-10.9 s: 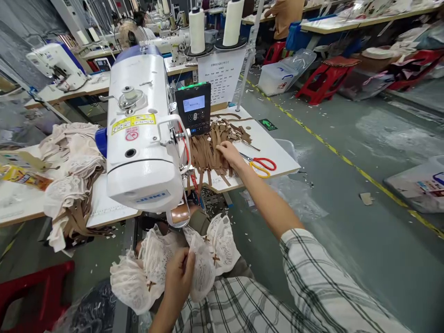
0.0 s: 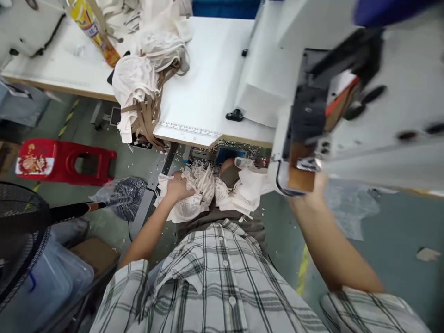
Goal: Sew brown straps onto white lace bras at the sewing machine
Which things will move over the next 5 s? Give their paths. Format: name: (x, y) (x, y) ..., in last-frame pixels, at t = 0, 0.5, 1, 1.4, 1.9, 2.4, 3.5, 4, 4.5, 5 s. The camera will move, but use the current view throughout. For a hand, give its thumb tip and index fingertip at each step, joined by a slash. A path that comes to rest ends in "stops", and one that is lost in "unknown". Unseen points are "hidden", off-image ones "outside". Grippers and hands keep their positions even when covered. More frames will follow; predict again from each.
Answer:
white lace bra: hidden hidden (323, 224) (354, 308) (346, 265) (320, 212) (327, 204) (330, 203) (332, 204) (337, 201)
brown strap: hidden hidden (347, 194) (393, 299) (393, 222) (339, 171) hidden hidden hidden hidden
bunch of white lace bras: (189, 192) (188, 187) (206, 188) (220, 201) (203, 184) stops
left hand: (193, 190)/(186, 181) (183, 189)/(180, 182) (211, 187)/(206, 181) (229, 194)/(227, 182) (348, 243)/(352, 220) (304, 191)/(307, 173) (318, 183)/(320, 177) (319, 183)/(317, 177) (315, 185)/(313, 179) (306, 183)/(307, 178)

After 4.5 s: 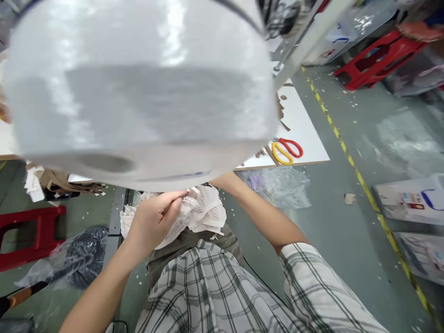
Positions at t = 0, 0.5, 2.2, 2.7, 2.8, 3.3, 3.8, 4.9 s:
brown strap: hidden hidden hidden hidden hidden hidden (195, 172) (206, 198)
left hand: (177, 201)/(185, 193) (172, 201)/(179, 195) (174, 195)/(180, 190) (174, 195)/(181, 192) (175, 194)/(180, 192) (172, 196)/(179, 190) (169, 195)/(175, 189) (177, 209)/(169, 203)

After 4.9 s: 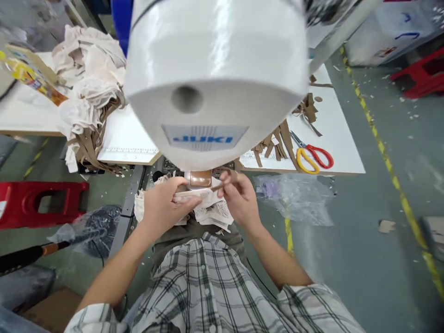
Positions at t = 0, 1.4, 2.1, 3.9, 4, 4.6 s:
white lace bra: (208, 203) (219, 216) (216, 220) (207, 246) (207, 240) (212, 226)
brown strap: (221, 185) (285, 197) (220, 215) hidden hidden (221, 207)
left hand: (192, 192)/(185, 185) (183, 211)/(182, 211) (206, 214)/(209, 213) (200, 224)/(197, 224) (198, 221)/(194, 223) (201, 214)/(207, 213)
right hand: (223, 186)/(220, 186) (344, 177)/(346, 189) (209, 216)/(212, 212) unknown

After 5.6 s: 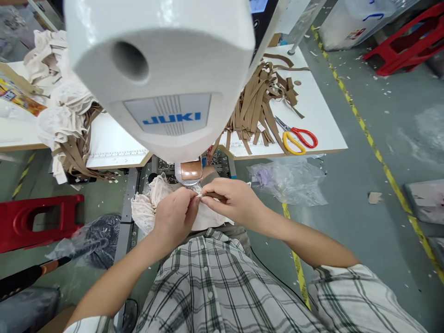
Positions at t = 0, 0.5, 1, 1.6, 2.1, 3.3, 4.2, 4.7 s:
white lace bra: (206, 213) (205, 195) (198, 196) (205, 192) (209, 189) (208, 186) (221, 186) (216, 186)
left hand: (196, 196)/(196, 201) (173, 186)/(188, 178) (172, 184)/(186, 175) (184, 186)/(191, 172) (185, 184)/(190, 169) (184, 180)/(189, 173) (181, 179)/(184, 165) (183, 182)/(186, 165)
right hand: (204, 197)/(203, 200) (197, 172)/(210, 172) (197, 172)/(192, 168) (202, 173)/(197, 165) (201, 165)/(197, 159) (200, 159)/(189, 153) (247, 26)/(268, 10) (233, 80)/(240, 76)

